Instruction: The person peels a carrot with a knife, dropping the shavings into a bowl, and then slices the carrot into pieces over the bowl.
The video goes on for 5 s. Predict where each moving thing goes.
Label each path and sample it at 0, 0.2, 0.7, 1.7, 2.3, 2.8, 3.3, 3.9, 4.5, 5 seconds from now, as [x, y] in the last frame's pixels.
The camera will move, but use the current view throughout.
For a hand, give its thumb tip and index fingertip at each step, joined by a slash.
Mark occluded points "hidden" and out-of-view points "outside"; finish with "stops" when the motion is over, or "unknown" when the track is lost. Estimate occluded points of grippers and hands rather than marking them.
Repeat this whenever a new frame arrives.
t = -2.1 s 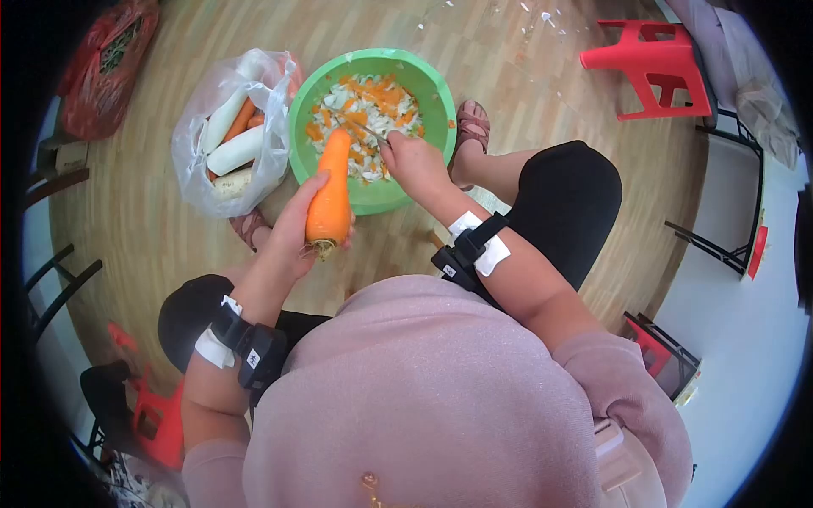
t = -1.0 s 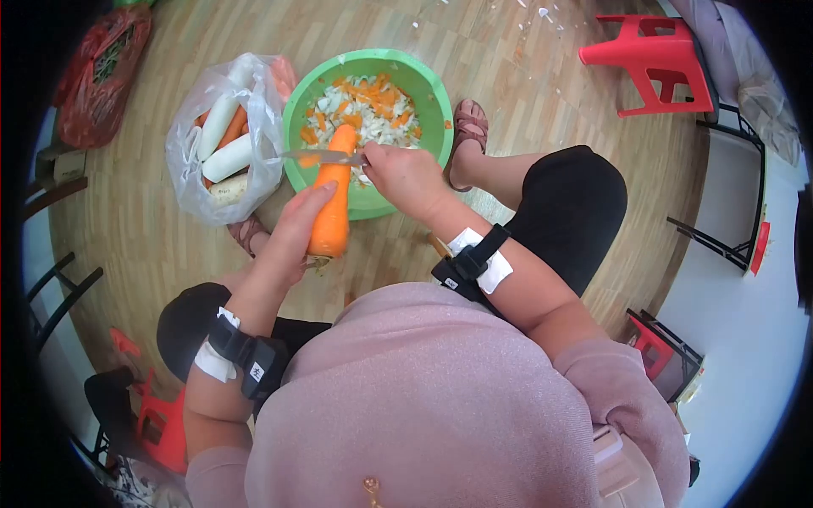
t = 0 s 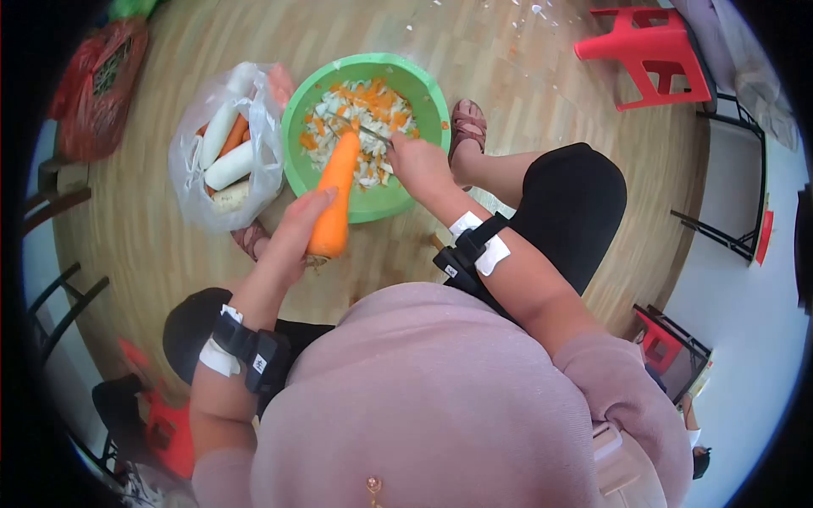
large orange carrot: [335, 194] [329, 195] [333, 187] [329, 186] [324, 185] [328, 178] [313, 175] [333, 154] [330, 172] [325, 177]
small kitchen knife: [372, 133] [350, 141] [367, 117] [367, 117] [361, 127] [368, 119] [360, 122] [365, 96] [411, 51] [399, 56]
left hand: [330, 191]/[338, 199] [324, 183]/[337, 194] [334, 188]/[339, 185] [338, 195]/[326, 189] [333, 192]/[328, 188] [334, 190]/[332, 177] [326, 184]/[322, 173] [341, 177]/[331, 154] [341, 209]/[321, 164] [337, 205]/[318, 174]
right hand: [394, 156]/[400, 154] [370, 155]/[379, 150] [384, 137]/[393, 136] [385, 140]/[396, 140] [385, 145]/[395, 142] [383, 139]/[393, 140] [378, 140]/[387, 137] [365, 108]/[366, 108] [388, 83]/[388, 92] [387, 101]/[381, 99]

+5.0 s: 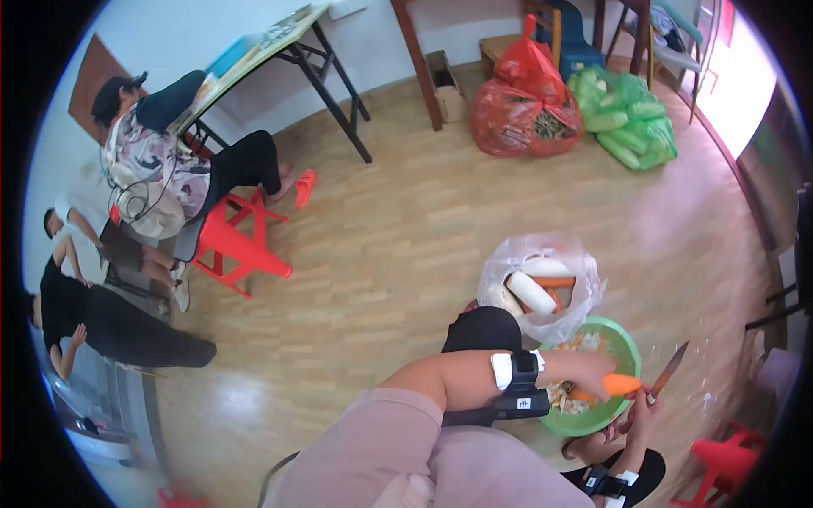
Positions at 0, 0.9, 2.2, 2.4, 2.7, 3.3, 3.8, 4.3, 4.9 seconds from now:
large orange carrot: [607, 386] [600, 358] [622, 336] [625, 339] [621, 350] [620, 350] [621, 352] [619, 363] [609, 365]
small kitchen knife: [664, 376] [638, 378] [602, 370] [599, 371] [623, 358] [613, 369] [604, 371] [613, 371] [619, 365]
left hand: [601, 401]/[601, 380] [603, 368]/[599, 356] [627, 319]/[625, 336] [630, 323]/[626, 338] [625, 334]/[625, 350] [626, 333]/[623, 349] [629, 335]/[625, 341] [629, 345]/[623, 362] [619, 347]/[612, 366]
right hand: [642, 387]/[640, 383] [632, 394]/[635, 393] [607, 389]/[618, 390] [604, 387]/[616, 389] [619, 383]/[629, 386] [612, 384]/[622, 386] [609, 384]/[616, 387] [622, 384]/[628, 385] [619, 381]/[627, 382]

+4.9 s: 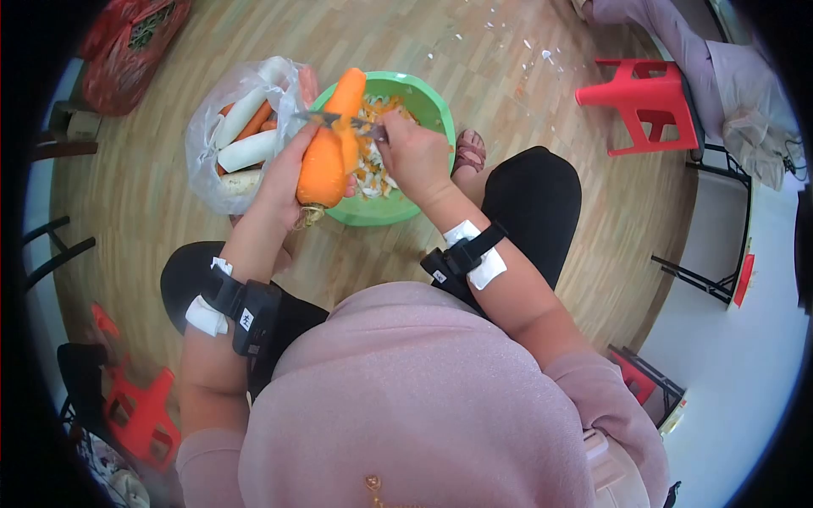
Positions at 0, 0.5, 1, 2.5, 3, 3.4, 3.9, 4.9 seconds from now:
large orange carrot: [332, 142] [333, 150] [331, 161] [315, 99] [348, 144] [360, 170] [344, 153] [338, 152]
small kitchen knife: [351, 124] [369, 106] [370, 118] [354, 114] [408, 93] [404, 96] [367, 106] [360, 114]
left hand: [312, 117]/[343, 135] [321, 121]/[351, 141] [323, 130]/[347, 149] [301, 99]/[316, 79] [315, 118]/[353, 110] [378, 170]/[380, 165] [364, 161]/[359, 154] [357, 160]/[354, 157]
right hand: [374, 137]/[384, 129] [389, 124]/[401, 119] [397, 132]/[407, 131] [360, 132]/[342, 155] [396, 110]/[382, 131] [393, 110]/[395, 116] [385, 126]/[394, 114] [374, 135]/[385, 127]

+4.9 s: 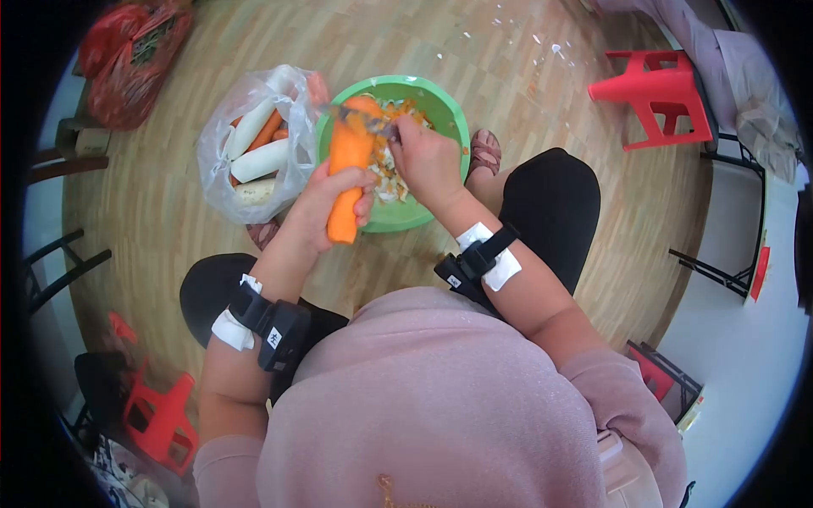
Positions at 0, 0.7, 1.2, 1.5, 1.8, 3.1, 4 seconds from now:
large orange carrot: [349, 165] [349, 165] [350, 166] [367, 171] [364, 171] [348, 170] [363, 169]
small kitchen knife: [370, 123] [379, 109] [357, 121] [392, 89] [401, 99] [364, 131] [410, 126]
left hand: [369, 173]/[366, 168] [366, 169]/[365, 169] [367, 176]/[363, 167] [381, 190]/[377, 171] [382, 189]/[376, 168] [365, 162]/[361, 164] [378, 169]/[375, 168]
right hand: [385, 144]/[396, 136] [393, 141]/[403, 135] [383, 142]/[394, 136] [405, 128]/[412, 127] [408, 126]/[414, 126] [385, 151]/[398, 145] [415, 139]/[424, 139]

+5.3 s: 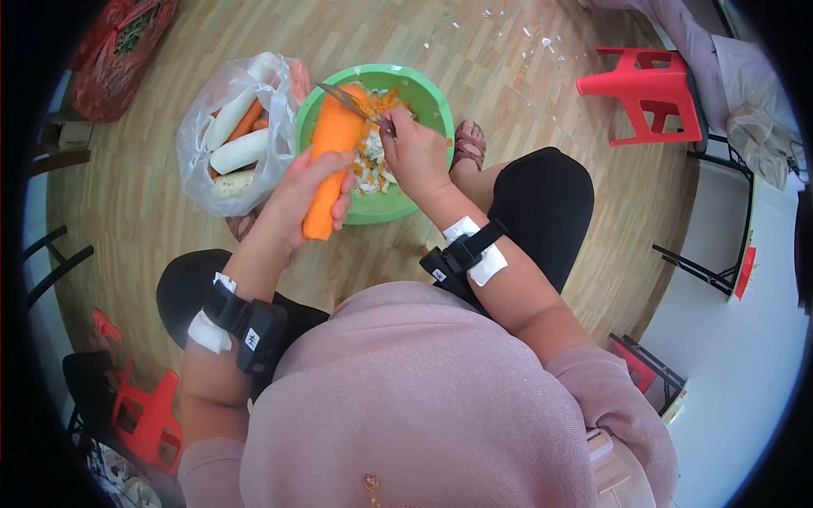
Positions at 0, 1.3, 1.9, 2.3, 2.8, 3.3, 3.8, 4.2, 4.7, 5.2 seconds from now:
large orange carrot: [332, 159] [326, 163] [341, 175] [336, 176] [349, 174] [344, 174] [338, 160] [320, 154] [299, 139] [316, 121]
small kitchen knife: [362, 109] [364, 117] [389, 138] [390, 123] [392, 99] [367, 107] [371, 97] [403, 87] [311, 97] [307, 88]
left hand: [346, 153]/[349, 158] [337, 167]/[342, 165] [353, 187]/[353, 182] [351, 187]/[349, 174] [375, 180]/[375, 164] [367, 188]/[352, 166] [358, 184]/[350, 163] [342, 159]/[314, 115] [330, 136]/[322, 116] [346, 119]/[339, 102]
right hand: [382, 130]/[391, 125] [378, 129]/[384, 130] [403, 149]/[409, 151] [389, 141]/[390, 141] [394, 92]/[376, 123] [365, 113]/[355, 138] [377, 102]/[360, 134] [383, 132]/[379, 115] [329, 126]/[352, 64] [340, 105]/[342, 58]

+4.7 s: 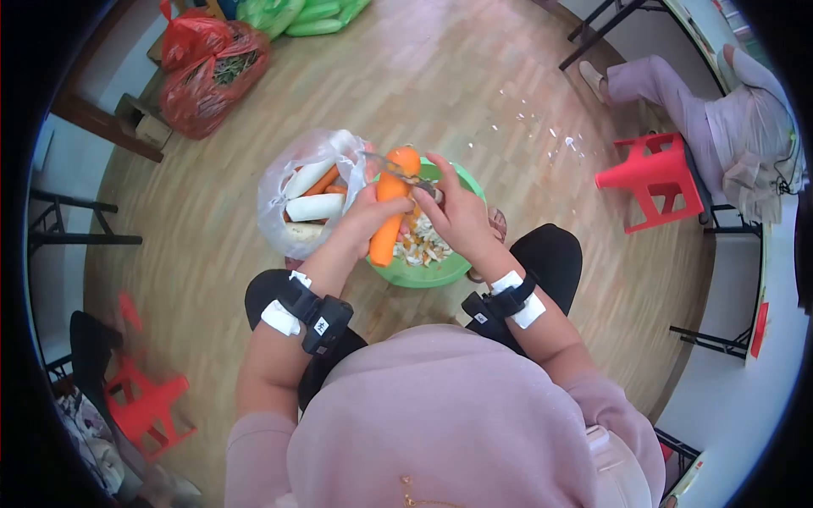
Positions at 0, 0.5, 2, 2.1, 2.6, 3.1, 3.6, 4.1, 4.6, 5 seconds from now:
large orange carrot: [393, 201] [400, 193] [392, 222] [400, 222] [398, 214] [390, 214] [387, 212] [388, 214] [387, 218] [388, 232]
small kitchen knife: [406, 175] [397, 169] [414, 181] [434, 181] [422, 176] [396, 180] [403, 176] [399, 189] [408, 193] [426, 199]
left hand: [415, 202]/[408, 190] [421, 195]/[415, 183] [411, 218]/[404, 211] [413, 224]/[408, 215] [413, 216]/[406, 205] [404, 219]/[394, 201] [406, 214]/[396, 206] [405, 216]/[398, 206] [405, 219]/[398, 214] [403, 227]/[393, 224]
right hand: [416, 196]/[433, 159] [417, 185]/[422, 153] [421, 201]/[429, 174] [438, 194]/[449, 176] [435, 187]/[447, 176] [416, 194]/[424, 198] [418, 190]/[433, 202] [409, 201]/[431, 203] [418, 204]/[438, 202] [432, 208]/[451, 212]

